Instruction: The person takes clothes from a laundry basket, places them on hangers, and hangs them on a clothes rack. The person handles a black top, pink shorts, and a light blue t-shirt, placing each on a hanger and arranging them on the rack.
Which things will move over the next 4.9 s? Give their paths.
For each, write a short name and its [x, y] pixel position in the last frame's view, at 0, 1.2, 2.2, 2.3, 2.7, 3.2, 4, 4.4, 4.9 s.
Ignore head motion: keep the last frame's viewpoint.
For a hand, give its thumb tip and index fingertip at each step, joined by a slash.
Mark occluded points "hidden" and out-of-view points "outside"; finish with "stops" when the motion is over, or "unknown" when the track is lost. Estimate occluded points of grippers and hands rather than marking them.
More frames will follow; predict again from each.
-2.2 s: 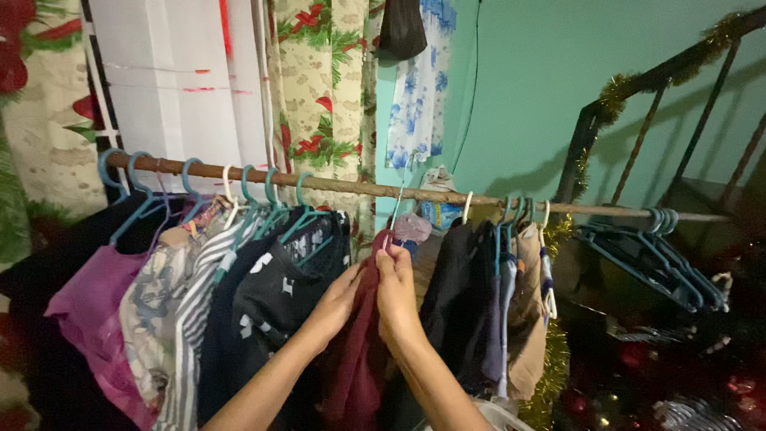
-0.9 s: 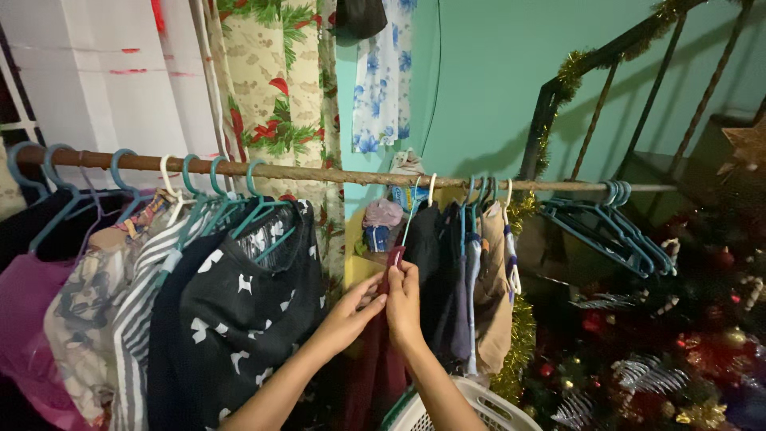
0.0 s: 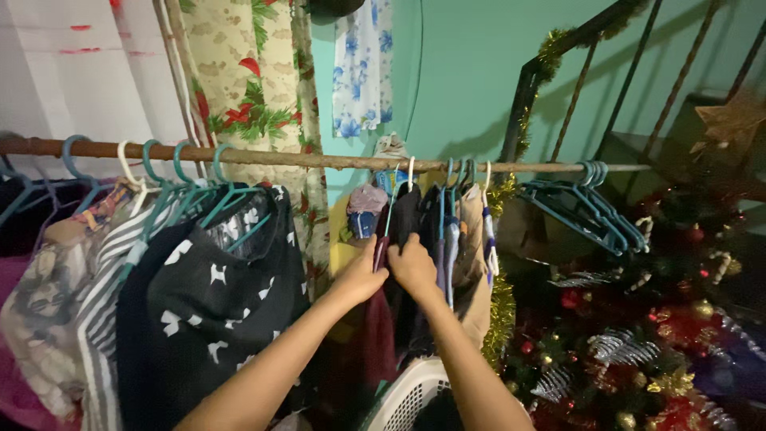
maroon top on a thin teal hanger: [378, 299] [391, 299] [425, 284] stops
black knit top: hidden hidden [479, 421] [479, 421] [479, 421] [479, 421] [471, 392] [488, 400] [464, 376]
left hand: [385, 271]/[371, 233] [398, 292]/[388, 245] [471, 327]/[480, 306] [478, 347]/[484, 326] [468, 427]/[468, 422] outside outside [455, 429]/[430, 401] [423, 378]/[429, 379]
right hand: [393, 245]/[412, 243] [417, 263]/[433, 250] [473, 316]/[470, 300] [478, 340]/[478, 330] [469, 430]/[474, 424] outside outside [464, 336]/[468, 325] [475, 288]/[482, 272]

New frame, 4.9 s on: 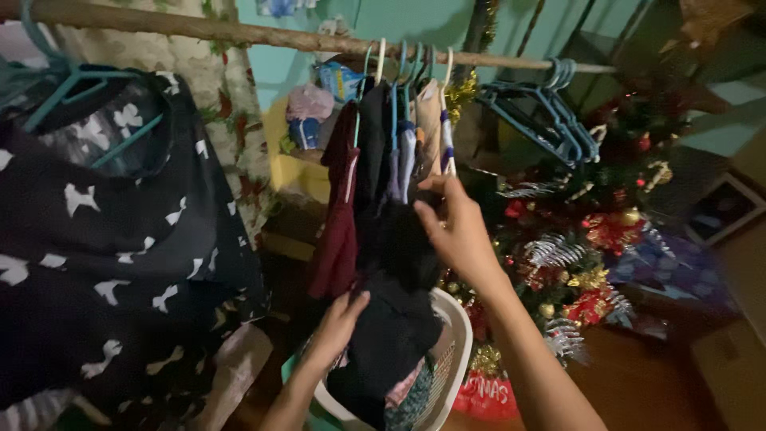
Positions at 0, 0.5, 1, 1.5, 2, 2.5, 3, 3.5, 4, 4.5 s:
black knit top: [393, 305] [409, 284] [437, 280] [433, 306] [467, 275] [435, 257] [438, 250] [438, 265] [406, 251] [408, 255]
left hand: [363, 294]/[371, 293] [391, 233]/[404, 232] [400, 255]/[405, 244] [404, 217]/[419, 231] [405, 265]/[420, 273] [384, 183]/[414, 190] [381, 186]/[410, 194] [334, 207]/[360, 215] [316, 171]/[328, 183] [382, 155]/[403, 149]
right hand: [417, 206]/[426, 187] [407, 282]/[423, 240] [495, 222]/[465, 239] [464, 245]/[451, 247] [512, 206]/[477, 213] [460, 262]/[448, 262] [432, 279]/[389, 300] [508, 239]/[485, 232] [484, 287]/[460, 281] [487, 176]/[490, 169]

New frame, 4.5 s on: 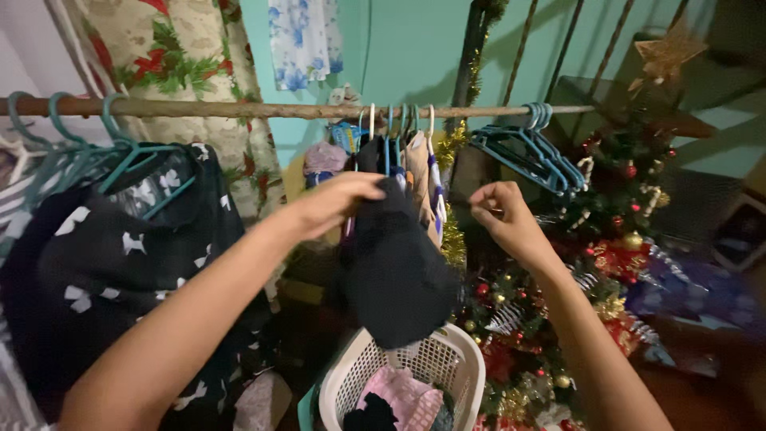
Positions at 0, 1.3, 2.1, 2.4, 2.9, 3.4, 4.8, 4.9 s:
black knit top: [397, 273] [415, 285] [427, 283] [433, 302] [486, 273] [481, 259] [425, 286] [419, 286]
blue plastic hanger: hidden hidden hidden hidden hidden [526, 150] [513, 158] [510, 169]
left hand: [377, 194]/[396, 189] [384, 301]/[392, 286] [393, 237]/[408, 223] [438, 238]/[442, 231] [480, 212]/[478, 201] [478, 202]/[473, 195] [426, 227]/[426, 220] [422, 227]/[423, 220]
right hand: [472, 207]/[474, 202] [460, 187]/[457, 168] [486, 208]/[478, 190] [481, 255]/[473, 220] [524, 180]/[528, 176] [557, 172]/[559, 165] [517, 173]/[525, 166] [502, 195]/[512, 189]

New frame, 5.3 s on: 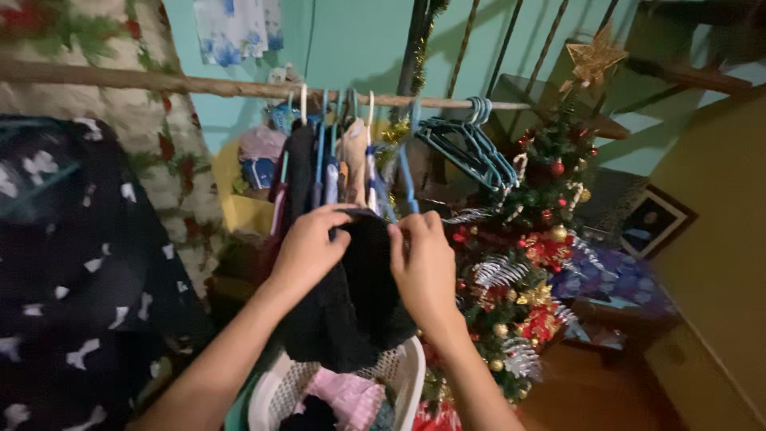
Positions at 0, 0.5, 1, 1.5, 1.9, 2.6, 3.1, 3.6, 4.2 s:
black knit top: [349, 293] [342, 298] [278, 312] [270, 312] [270, 319] [282, 298] [264, 309] [266, 315] [266, 299]
blue plastic hanger: [405, 180] [409, 154] [393, 176] [382, 235] [321, 248] [288, 204] [250, 253] [250, 254] [208, 242]
left hand: [345, 231]/[351, 219] [278, 247]/[311, 226] [273, 224]/[301, 206] [242, 220]/[265, 198] [283, 240]/[286, 216] [269, 204]/[253, 201] [228, 254]/[211, 251] [230, 253]/[213, 251] [205, 236]/[188, 243]
right hand: [391, 224]/[400, 226] [417, 212]/[426, 214] [487, 239]/[485, 214] [490, 258]/[487, 243] [409, 245]/[403, 233] [361, 252]/[362, 254] [378, 225]/[377, 230] [367, 232]/[359, 229] [373, 263]/[376, 272]

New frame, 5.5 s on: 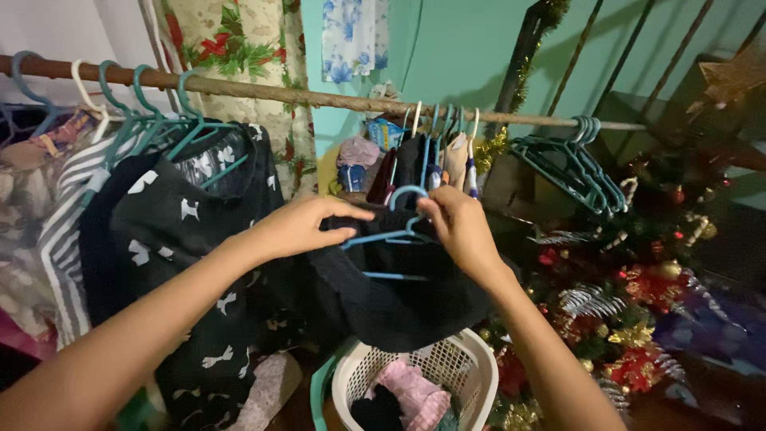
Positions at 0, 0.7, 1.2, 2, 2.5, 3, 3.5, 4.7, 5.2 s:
black knit top: [395, 285] [385, 278] [396, 285] [367, 273] [369, 268] [385, 294] [377, 296] [386, 305] [364, 287]
blue plastic hanger: [405, 248] [428, 215] [423, 220] [398, 203] [380, 200] [406, 234] [396, 240] [401, 245] [384, 232]
left hand: [353, 236]/[370, 213] [311, 210]/[309, 204] [333, 215]/[333, 207] [328, 193]/[320, 185] [302, 201]/[295, 190] [329, 222]/[326, 214] [313, 224]/[316, 202] [343, 242]/[335, 236] [325, 231]/[310, 230]
right hand: [422, 202]/[431, 205] [464, 158]/[456, 169] [451, 161]/[444, 175] [426, 199]/[452, 167] [465, 224]/[471, 202] [419, 174]/[416, 177] [414, 186]/[417, 188] [413, 181]/[409, 184] [438, 227]/[442, 222]

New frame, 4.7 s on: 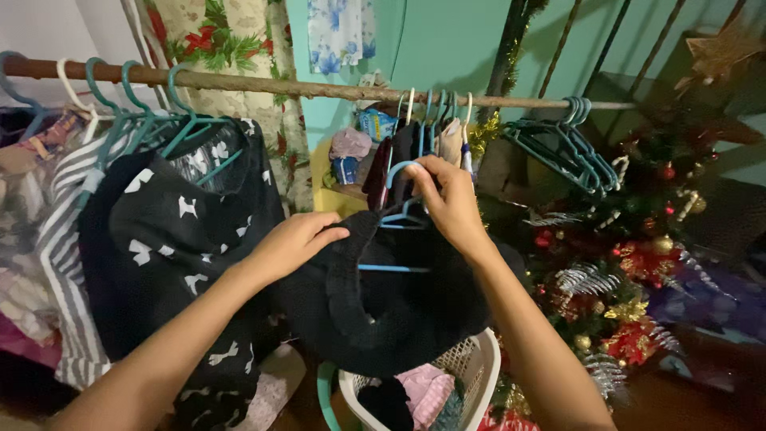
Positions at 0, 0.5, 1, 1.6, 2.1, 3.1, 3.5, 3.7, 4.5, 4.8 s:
black knit top: [389, 293] [367, 277] [367, 266] [368, 267] [376, 272] [384, 245] [379, 245] [382, 244] [351, 312] [304, 297]
blue plastic hanger: [401, 233] [384, 222] [376, 203] [363, 205] [381, 210] [400, 184] [406, 182] [414, 178] [340, 215] [304, 206]
left hand: [343, 233]/[335, 228] [325, 223]/[309, 223] [315, 207]/[307, 204] [310, 201]/[306, 195] [334, 201]/[323, 185] [342, 309]/[335, 295] [272, 241]/[271, 231] [280, 251]/[292, 251] [355, 230]/[341, 227] [298, 224]/[303, 221]
right hand: [411, 168]/[407, 172] [438, 214]/[442, 209] [466, 214]/[473, 198] [484, 206]/[484, 201] [402, 206]/[419, 202] [422, 182]/[437, 183] [431, 180]/[438, 175] [438, 175]/[443, 172] [339, 254]/[342, 234] [319, 276]/[312, 245]

